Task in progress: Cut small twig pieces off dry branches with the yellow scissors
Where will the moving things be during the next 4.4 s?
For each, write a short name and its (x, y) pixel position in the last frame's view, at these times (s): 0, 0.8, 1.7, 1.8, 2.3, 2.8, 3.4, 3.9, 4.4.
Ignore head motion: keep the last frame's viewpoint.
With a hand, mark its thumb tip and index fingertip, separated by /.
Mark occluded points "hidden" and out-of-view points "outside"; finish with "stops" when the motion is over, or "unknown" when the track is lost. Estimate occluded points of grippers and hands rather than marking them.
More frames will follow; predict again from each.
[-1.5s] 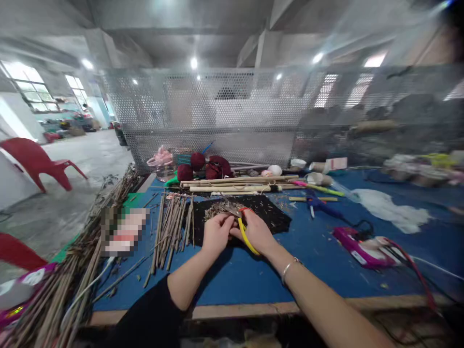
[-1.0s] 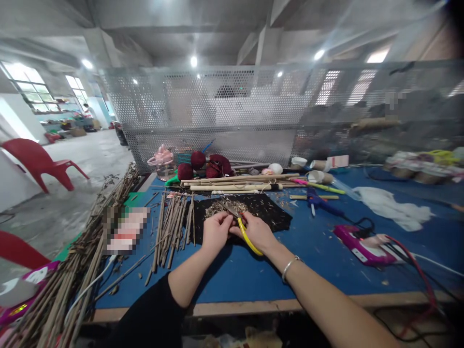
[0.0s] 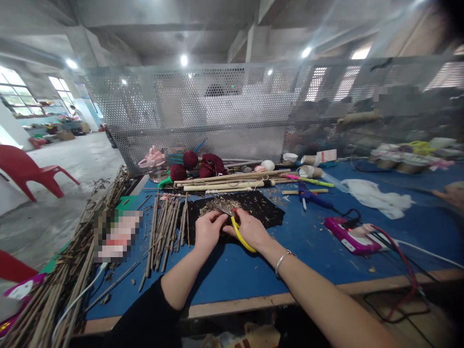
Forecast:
short brown twig: (222, 214) (221, 213) (215, 217) (216, 217) (217, 219) (214, 216) (214, 219) stops
left hand: (226, 215)/(227, 215) (225, 216)/(228, 212) (219, 216)/(217, 212) (220, 217)/(218, 212) (222, 219)/(221, 213) (218, 218)/(216, 211) (218, 220)/(221, 216) (219, 218)/(220, 213) (222, 220)/(223, 216)

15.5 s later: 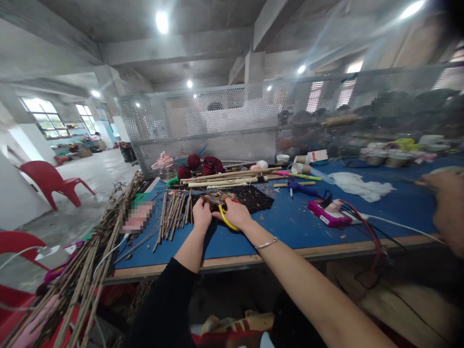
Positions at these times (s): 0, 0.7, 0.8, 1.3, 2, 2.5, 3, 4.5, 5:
yellow and red scissors: (221, 209) (222, 208) (221, 208) (221, 208) (224, 205) (222, 208) (222, 208) (229, 199) (228, 199)
short brown twig: (210, 204) (210, 204) (210, 204) (210, 204) (210, 204) (211, 204) (211, 204) (191, 211) (192, 208)
left hand: (209, 201)/(212, 199) (211, 199)/(212, 199) (211, 200)/(212, 198) (211, 199)/(213, 201) (210, 198)/(205, 199) (210, 198)/(206, 197) (212, 200)/(205, 199) (194, 200)/(194, 198) unknown
right hand: (214, 214)/(225, 205) (215, 212)/(227, 203) (215, 213)/(226, 204) (215, 211)/(226, 208) (219, 206)/(230, 204) (216, 213)/(227, 204) (215, 213)/(227, 205) (223, 201)/(231, 197) (223, 202)/(228, 199)

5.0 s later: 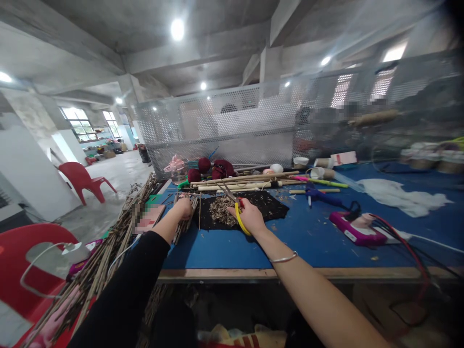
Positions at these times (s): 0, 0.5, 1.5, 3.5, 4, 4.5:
yellow and red scissors: (237, 206) (235, 206) (237, 209) (271, 205) (265, 199) (260, 194)
thin dry branch: hidden hidden hidden (236, 184) (244, 196) (253, 209)
right hand: (231, 208)/(238, 205) (230, 211)/(236, 208) (231, 211)/(237, 208) (258, 199)/(265, 193) unknown

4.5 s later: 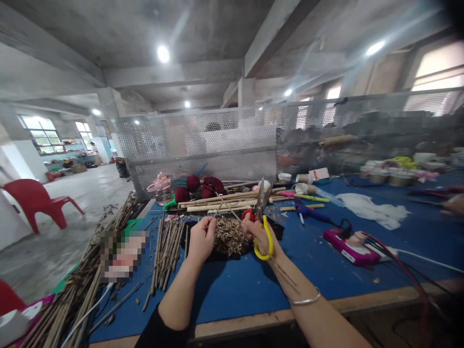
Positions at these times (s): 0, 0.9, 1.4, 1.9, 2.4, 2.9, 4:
yellow and red scissors: (260, 218) (247, 246) (239, 247) (241, 237) (244, 235) (254, 213) (247, 217)
thin dry branch: (254, 237) (202, 201) (210, 206) (216, 214) (208, 219) hidden hidden
left hand: (216, 220)/(218, 226) (203, 213)/(207, 221) (208, 216)/(209, 226) (214, 219)/(220, 232) (202, 215)/(207, 227) (194, 230)/(189, 231) (218, 213)/(222, 222)
right hand: (245, 221)/(245, 222) (249, 235)/(237, 256) (240, 232)/(233, 259) (240, 218)/(237, 244) (243, 226)/(247, 249) (250, 208)/(252, 224) (239, 218)/(245, 221)

